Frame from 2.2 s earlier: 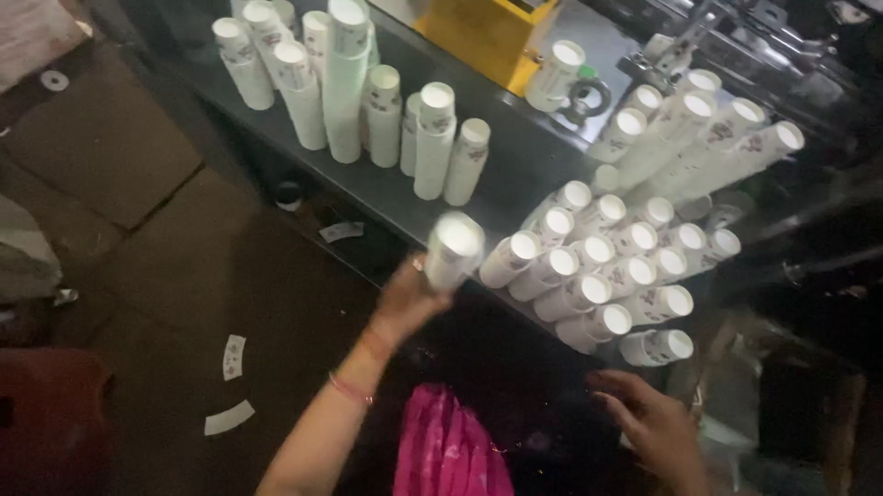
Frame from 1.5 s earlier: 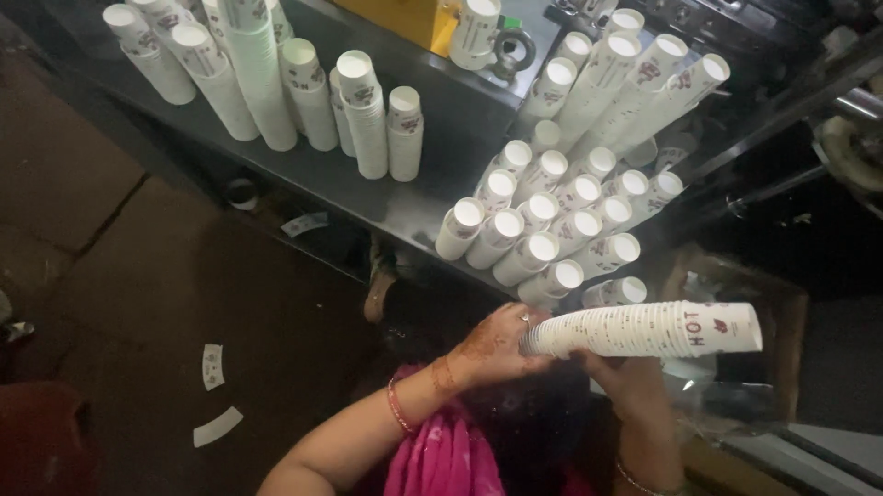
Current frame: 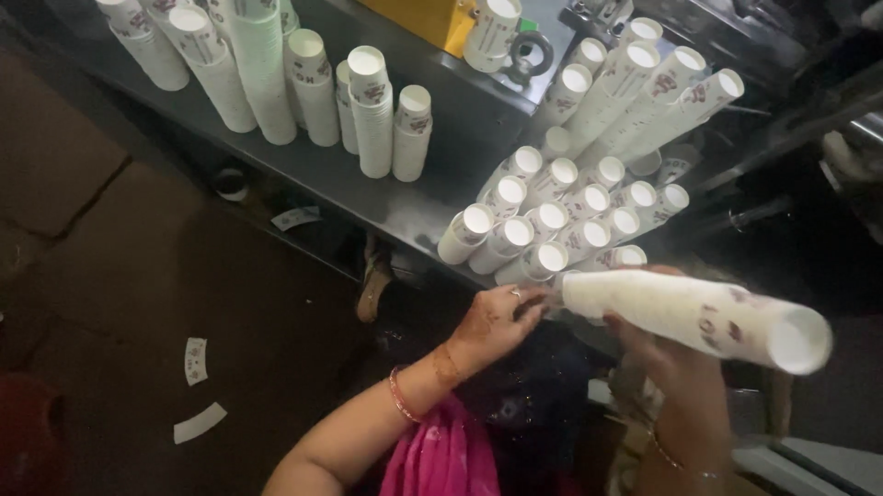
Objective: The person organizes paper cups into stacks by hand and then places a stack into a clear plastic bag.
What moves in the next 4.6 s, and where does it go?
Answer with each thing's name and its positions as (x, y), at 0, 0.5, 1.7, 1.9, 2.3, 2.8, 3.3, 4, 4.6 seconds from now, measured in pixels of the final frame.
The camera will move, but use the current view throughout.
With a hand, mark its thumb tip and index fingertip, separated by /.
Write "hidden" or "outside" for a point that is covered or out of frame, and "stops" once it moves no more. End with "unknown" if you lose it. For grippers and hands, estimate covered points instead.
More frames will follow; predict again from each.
tall stack of white paper cups: (690, 317) (628, 282) (644, 303) (648, 336) (736, 367) (628, 337) (568, 289) (585, 290) (642, 347)
left hand: (541, 310)/(546, 292) (545, 301)/(536, 299) (552, 304)/(546, 310) (552, 309)/(547, 313) (575, 304)/(555, 315) (540, 330)/(543, 326) (517, 317)/(509, 315) (555, 307)/(545, 318) (555, 322)/(555, 310)
right hand: (610, 317)/(633, 282) (575, 299)/(592, 265) (581, 315)/(607, 269) (586, 325)/(605, 283) (608, 312)/(614, 289) (555, 319)/(563, 297) (532, 314)/(543, 282) (579, 306)/(587, 271) (626, 365)/(646, 325)

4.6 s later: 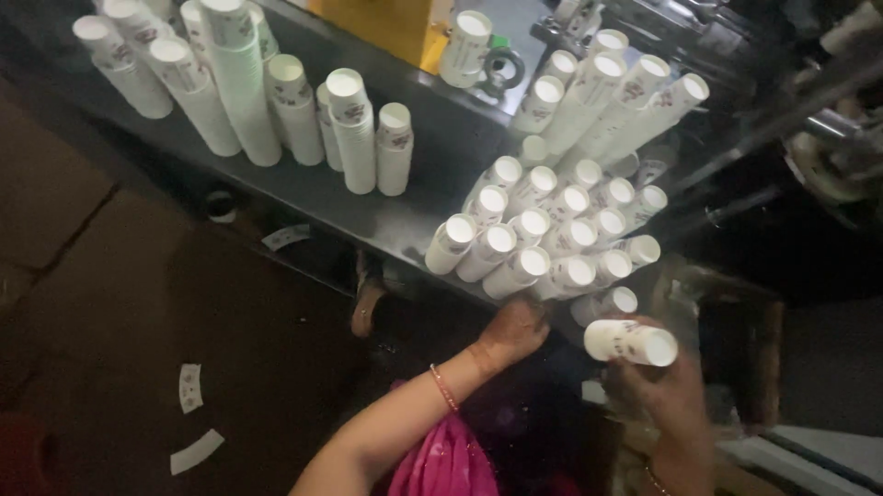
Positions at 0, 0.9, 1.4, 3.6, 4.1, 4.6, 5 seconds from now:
tall stack of white paper cups: (629, 343) (545, 288) stops
short stack of white paper cups: (604, 306) (608, 309) (581, 334) hidden hidden hidden hidden
left hand: (547, 324)/(546, 313) (498, 339)/(493, 340) (521, 340)/(510, 339) (468, 301)/(471, 292) (431, 319)/(434, 311) (463, 293)/(468, 283) (446, 236)/(482, 224)
right hand: (615, 362)/(632, 322) (618, 315)/(627, 306) (563, 341)/(597, 320) unknown

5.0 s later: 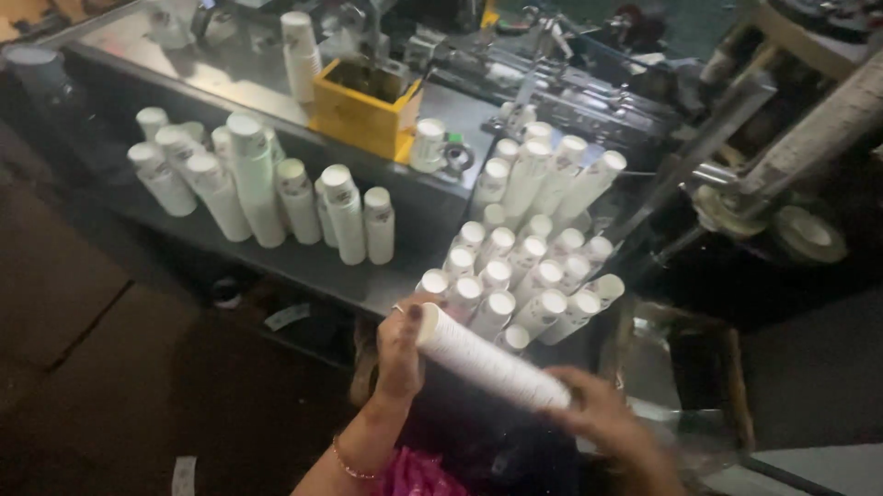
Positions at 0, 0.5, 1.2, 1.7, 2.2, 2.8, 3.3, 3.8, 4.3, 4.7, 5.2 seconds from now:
long stack of white paper cups: (494, 365) (555, 358) (554, 322) (561, 311) (551, 311) (628, 349) (562, 342) (539, 334) (521, 319) (524, 315) (568, 308)
left hand: (401, 306)/(435, 294) (507, 403)/(502, 366) (483, 358)/(485, 354) (505, 341)/(502, 349) (511, 347)/(510, 351) (517, 356)/(515, 371) (519, 356)/(518, 357) (496, 367)/(500, 365) (502, 343)/(496, 349) (512, 344)/(517, 357) (507, 352)/(503, 366)
right hand: (538, 412)/(544, 379) (537, 384)/(539, 343) (519, 349)/(526, 317) (526, 347)/(522, 312) (525, 345)/(520, 303) (568, 352)/(568, 319) (543, 369)/(552, 353) (548, 347)/(569, 320) (528, 338)/(545, 305) (519, 329)/(537, 301) (553, 326)/(581, 295)

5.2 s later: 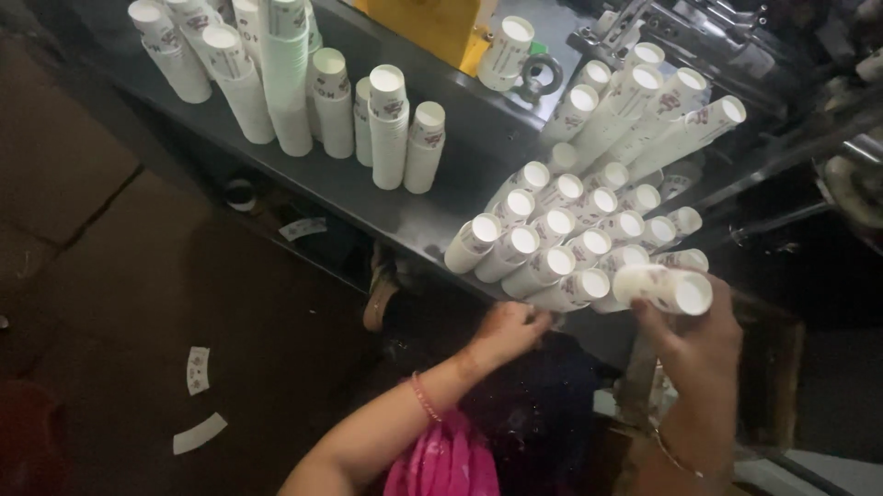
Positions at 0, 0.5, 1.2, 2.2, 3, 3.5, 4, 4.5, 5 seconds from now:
long stack of white paper cups: (662, 289) (598, 299) (550, 279) (540, 306) stops
stack of white printed paper cups: (388, 128) (388, 128) (388, 128) (375, 133) (394, 143) (399, 193) (549, 328) (570, 295) outside
left hand: (553, 313)/(542, 325) (531, 299)/(533, 296) (514, 296)/(504, 298) (375, 184)/(361, 176) (391, 187)/(358, 181) (408, 241)/(389, 213) (478, 372)/(496, 341) (488, 333)/(496, 317) (411, 273)/(396, 234)
right hand: (630, 303)/(671, 272) (600, 315)/(621, 280) (549, 297)/(565, 260) (531, 321)/(548, 300) (574, 362)/(586, 332) (571, 367)/(568, 340) (516, 372)/(522, 320) (518, 330)/(522, 284) (516, 17)/outside

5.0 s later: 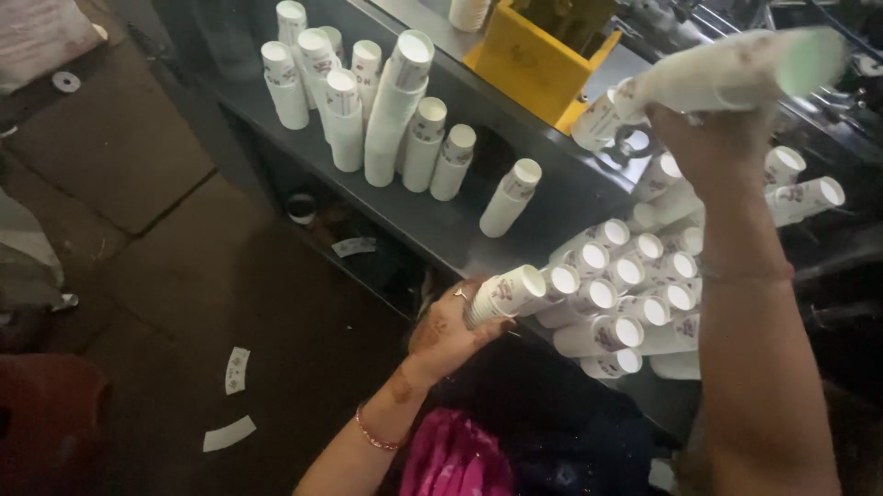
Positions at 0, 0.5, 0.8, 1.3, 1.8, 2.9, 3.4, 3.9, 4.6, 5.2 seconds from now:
stack of white printed paper cups: (731, 76) (658, 332) (687, 408) (737, 459) (690, 380) (685, 367) (771, 399) (682, 407) (642, 365) (642, 365)
left hand: (509, 325)/(492, 282) (551, 364)/(532, 310) (596, 428)/(595, 370) (641, 445)/(639, 398) (577, 365)/(579, 363) (624, 379)/(612, 394) (632, 384)/(618, 391) (622, 411)/(621, 394) (574, 398)/(568, 395) (594, 423)/(588, 419)
right hand: (652, 107)/(704, 57) (602, 364)/(605, 316) (613, 409)/(617, 377) (654, 439)/(670, 406) (650, 393)/(667, 366) (652, 388)/(662, 363) (686, 392)/(701, 361) (637, 402)/(663, 389) (631, 399)/(660, 380) outside

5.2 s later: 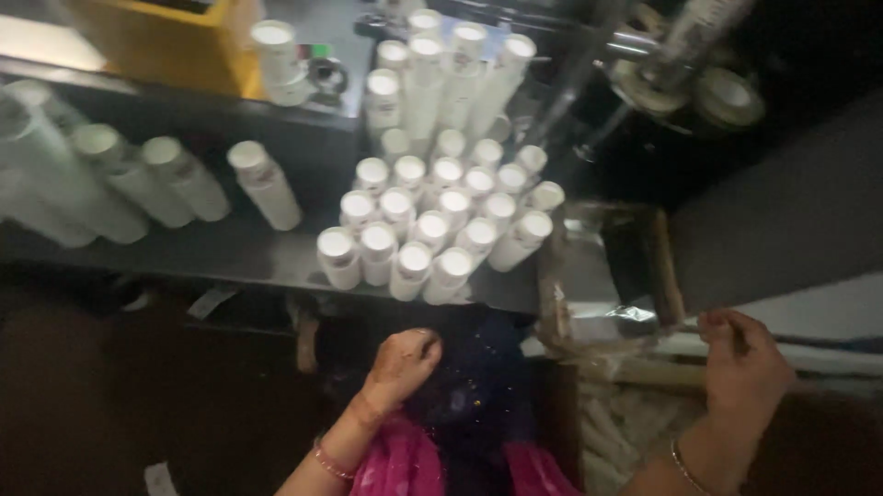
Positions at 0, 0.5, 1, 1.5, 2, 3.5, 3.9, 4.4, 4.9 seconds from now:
stack of white printed paper cups: (447, 276) (447, 276) (447, 276) (447, 276) (447, 276) (449, 305) (475, 401) (447, 411) (437, 408)
clear plastic bag: hidden hidden (590, 313) (588, 330) (529, 369) (491, 313) (474, 382) (450, 403) (439, 399)
left hand: (439, 346)/(436, 346) (477, 347)/(475, 347) (480, 348)/(481, 342) (496, 325)/(494, 321) (501, 353)/(503, 349) (420, 301)/(422, 295) (457, 292)/(457, 281) (475, 370)/(471, 347) (449, 328)/(467, 346)
right hand: (716, 322)/(715, 315) (615, 328)/(621, 325) (576, 321)/(595, 313) (600, 308)/(603, 309) (546, 337)/(531, 335) (451, 288)/(454, 274) (473, 323)/(478, 315) (486, 363)/(480, 352) (486, 350)/(483, 337)

